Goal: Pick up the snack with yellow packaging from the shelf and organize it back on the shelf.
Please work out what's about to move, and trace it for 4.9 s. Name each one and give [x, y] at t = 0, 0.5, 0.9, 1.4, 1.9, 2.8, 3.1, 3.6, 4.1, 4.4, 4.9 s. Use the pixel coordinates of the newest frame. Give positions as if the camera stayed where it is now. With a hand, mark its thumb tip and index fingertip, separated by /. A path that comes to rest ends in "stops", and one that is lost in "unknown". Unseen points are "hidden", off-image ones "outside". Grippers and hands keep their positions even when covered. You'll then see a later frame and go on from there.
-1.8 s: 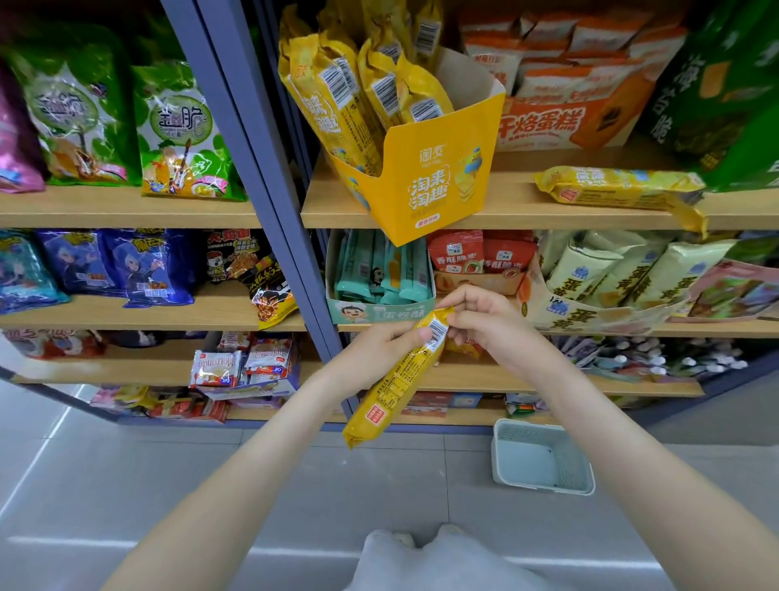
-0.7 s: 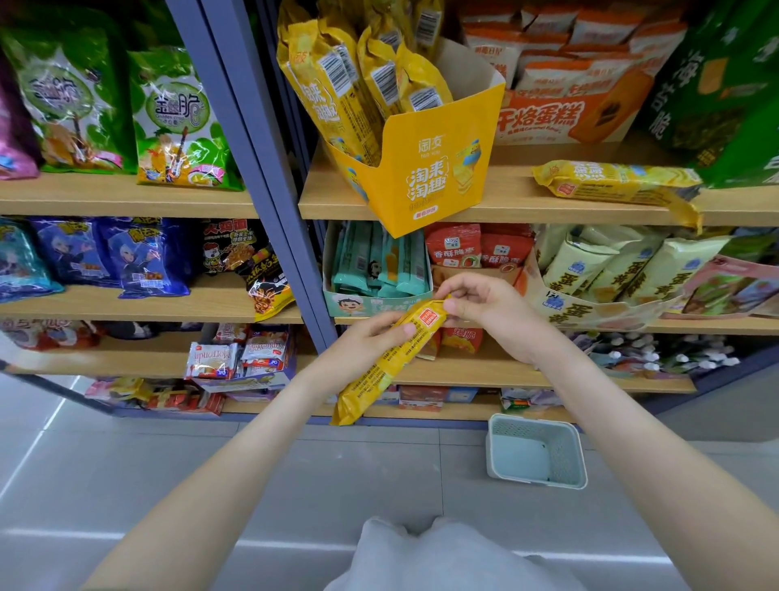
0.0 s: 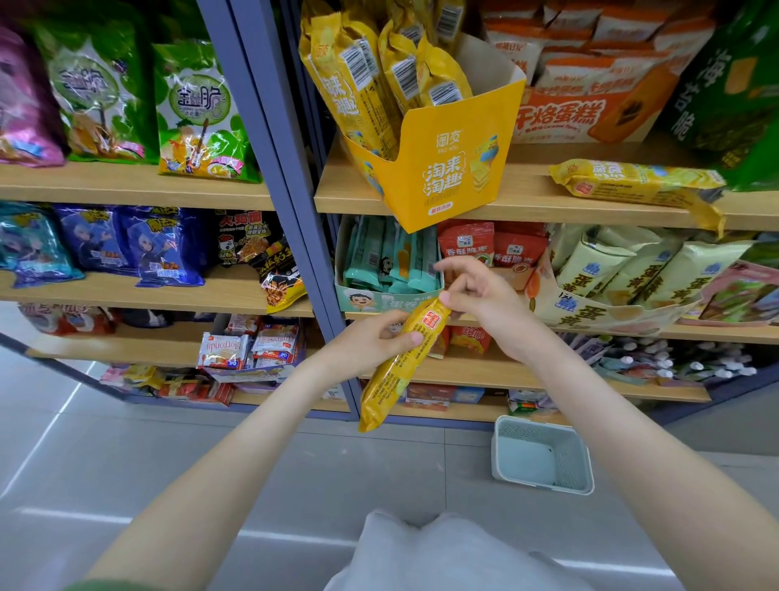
long yellow snack pack: [404, 362] [373, 306] [376, 311] [370, 320] [371, 324] [369, 295] [361, 273] [274, 82] [302, 61] [366, 60] [375, 115]
left hand: [423, 331]/[426, 317] [342, 292]/[357, 295] [346, 300]/[371, 306] [387, 304]/[390, 314] [386, 299]/[393, 314] [390, 303]/[393, 289] [384, 284]/[380, 267] [338, 87]/[290, 58] [353, 76]/[312, 41] [414, 97]/[373, 72] [379, 132]/[357, 114]
right hand: [437, 296]/[431, 266] [425, 331]/[411, 311] [427, 320]/[416, 307] [426, 313]/[425, 281] [430, 300]/[425, 305] [434, 331]/[423, 308] [436, 312]/[418, 288] [432, 90]/[455, 3] outside [458, 12]/outside [404, 80]/[407, 56]

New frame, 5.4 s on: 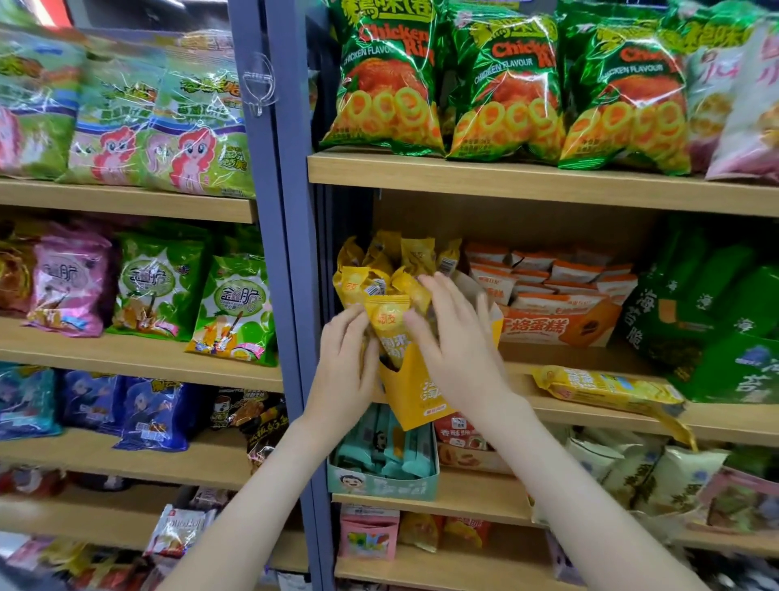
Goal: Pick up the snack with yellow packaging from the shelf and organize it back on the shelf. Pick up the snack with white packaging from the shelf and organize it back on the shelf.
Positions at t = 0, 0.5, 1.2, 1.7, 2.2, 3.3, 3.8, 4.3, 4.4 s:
long yellow snack pack: [389, 327] [415, 280] stops
yellow display box: [420, 378] [411, 358] [400, 316] [404, 324] stops
white and orange cake pack: hidden hidden hidden [546, 296] [546, 296] [546, 296] [504, 295] [521, 299] [538, 290]
orange display box: [551, 325] [551, 325] [551, 325] [551, 325] [551, 325] [556, 344] stops
left hand: [375, 336]/[370, 310] [401, 370]/[395, 357] [394, 338]/[419, 278] [497, 355]/[509, 315] [485, 343]/[487, 309] [505, 342]/[497, 306] [480, 353]/[495, 313] [453, 346]/[433, 293] [459, 345]/[432, 297]
right hand: [406, 309]/[422, 270] [404, 362]/[431, 296] [475, 338]/[480, 300] [571, 378]/[581, 366] [539, 343]/[550, 295] [526, 329]/[547, 296] [506, 316]/[520, 313] [524, 303]/[529, 305] [541, 291]/[549, 290]

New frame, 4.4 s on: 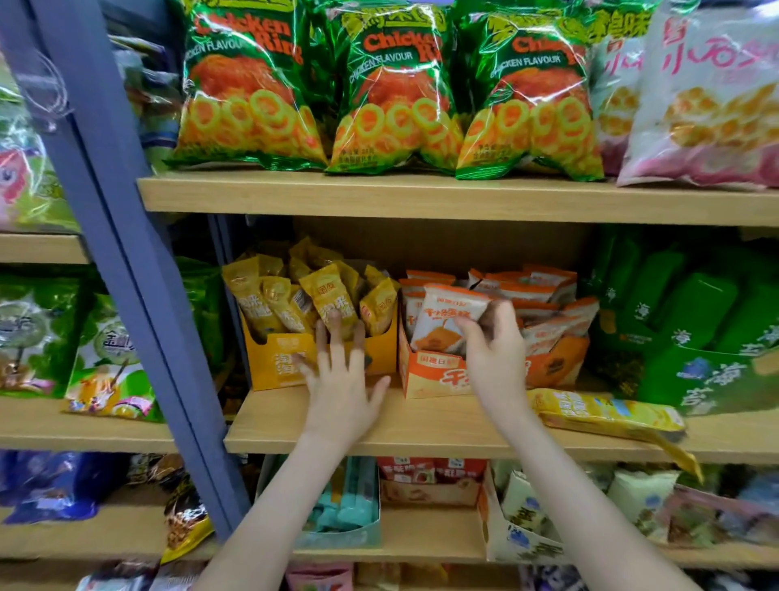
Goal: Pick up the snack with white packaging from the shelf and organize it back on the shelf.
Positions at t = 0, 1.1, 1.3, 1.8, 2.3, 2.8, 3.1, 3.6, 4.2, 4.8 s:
white and orange cake pack: [446, 320] outside [361, 579] [369, 574] [374, 564] [360, 522] [338, 504] [333, 529] [374, 543] [375, 558]
left hand: [387, 376]/[354, 324] outside/[358, 523] outside/[357, 522] [378, 530]/[401, 549] [384, 526]/[402, 529] [341, 484]/[365, 475] [303, 484]/[323, 464] [300, 529]/[312, 508] [341, 528]/[352, 526] [387, 564]/[386, 522]
right hand: [462, 314]/[467, 315] [378, 527]/[375, 531] [380, 515]/[369, 500] [382, 501]/[379, 502] [406, 488]/[390, 482] [361, 540]/[385, 460] [359, 588]/[353, 529] [382, 562]/[371, 567] [371, 556]/[358, 515] [362, 550]/[358, 516]

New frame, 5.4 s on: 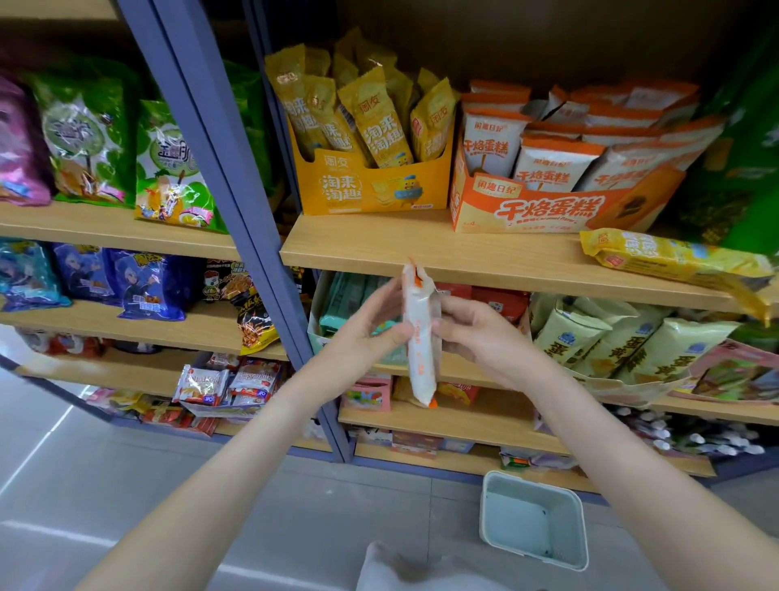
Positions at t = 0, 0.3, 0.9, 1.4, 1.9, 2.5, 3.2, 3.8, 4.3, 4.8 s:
white and orange cake pack: [421, 334] [424, 236] [576, 121] [542, 153] [563, 158] stops
white and orange cake pack: [492, 140] [492, 140] [492, 140] [492, 140] [492, 140] [498, 127] [407, 325] [428, 401] [426, 391] [437, 382]
left hand: [420, 323]/[409, 279] [450, 232]/[435, 207] [481, 175]/[473, 120] [479, 180]/[469, 135] [484, 122]/[478, 92] [473, 88]/[472, 96] [417, 274]/[412, 252] [438, 365]/[436, 351] [457, 373]/[454, 361] [449, 360]/[466, 366]
right hand: [425, 324]/[404, 303] [470, 227]/[456, 196] [589, 113]/[624, 69] [513, 165]/[516, 121] [502, 198]/[524, 146] [500, 201]/[525, 147] [420, 279]/[409, 263] [451, 357]/[453, 367] [474, 338]/[456, 338] [470, 329]/[467, 325]

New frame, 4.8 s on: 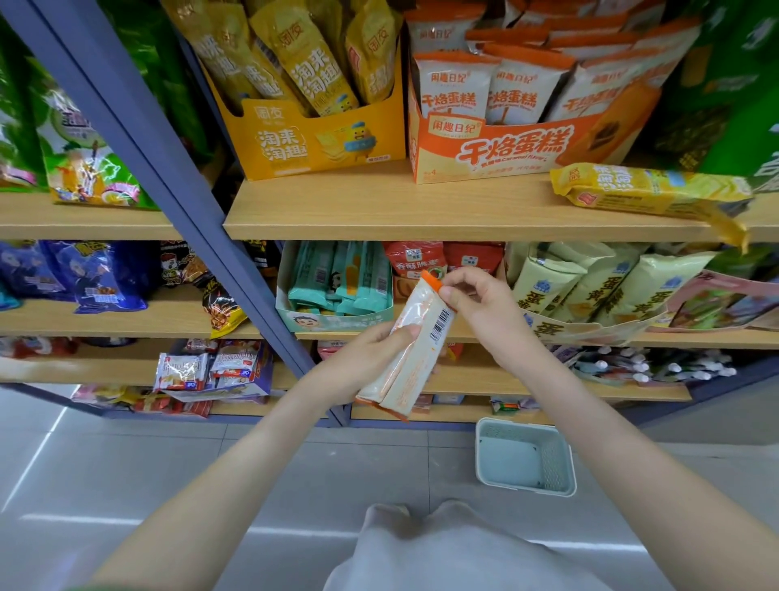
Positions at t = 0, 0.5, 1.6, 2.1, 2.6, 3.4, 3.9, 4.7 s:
white and orange cake pack: [411, 346] [367, 305] [403, 319] [392, 271] outside [421, 3] [423, 24] [454, 96]
left hand: [417, 323]/[436, 327] [343, 298]/[357, 283] [410, 313]/[403, 289] [403, 265]/[361, 186] [281, 8]/outside [402, 11]/outside [416, 40]/[397, 7] [416, 92]/[417, 89]
right hand: [439, 289]/[434, 284] [395, 348]/[389, 323] [421, 324]/[410, 283] [386, 289]/[375, 242] [433, 122]/[443, 18] [482, 131]/[450, 75] [459, 116]/[467, 36] [447, 118]/[466, 52]

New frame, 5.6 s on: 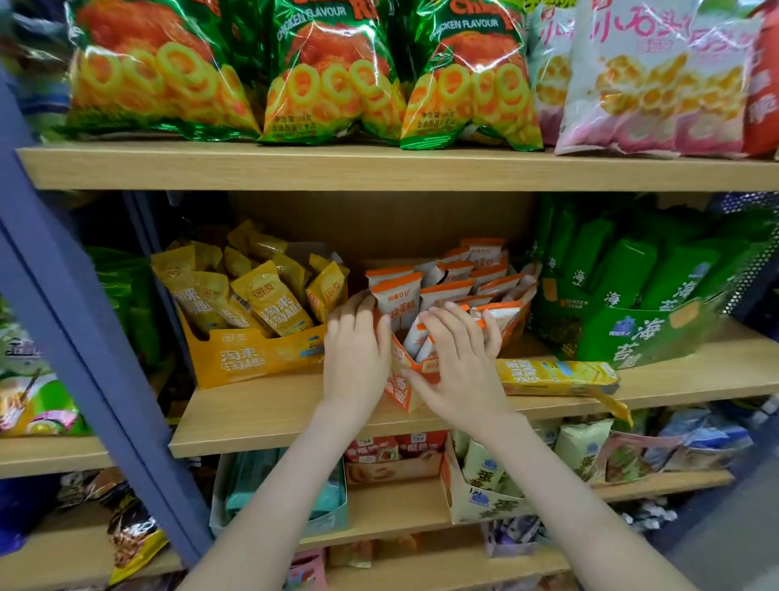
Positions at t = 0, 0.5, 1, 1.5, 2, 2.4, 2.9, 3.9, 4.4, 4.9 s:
white and orange cake pack: [387, 275] [387, 278] [332, 397] outside [350, 589] [279, 570] [291, 562] [337, 557] [314, 459] [366, 298]
left hand: [382, 313]/[370, 303] [388, 299]/[381, 295] [300, 342]/[311, 336] [359, 544]/[368, 531] [373, 542]/[344, 526] [252, 535]/[275, 512] [297, 541]/[298, 509] [344, 520]/[332, 484] [316, 441]/[307, 410] [366, 305]/[343, 286]
right hand: [406, 363]/[425, 314] [407, 364]/[423, 315] [405, 368]/[420, 314] [383, 525]/[377, 526] [374, 502]/[363, 494] outside/[322, 546] [357, 561]/[338, 548] [338, 544]/[329, 487] [360, 456]/[339, 426] [429, 357]/[429, 322]

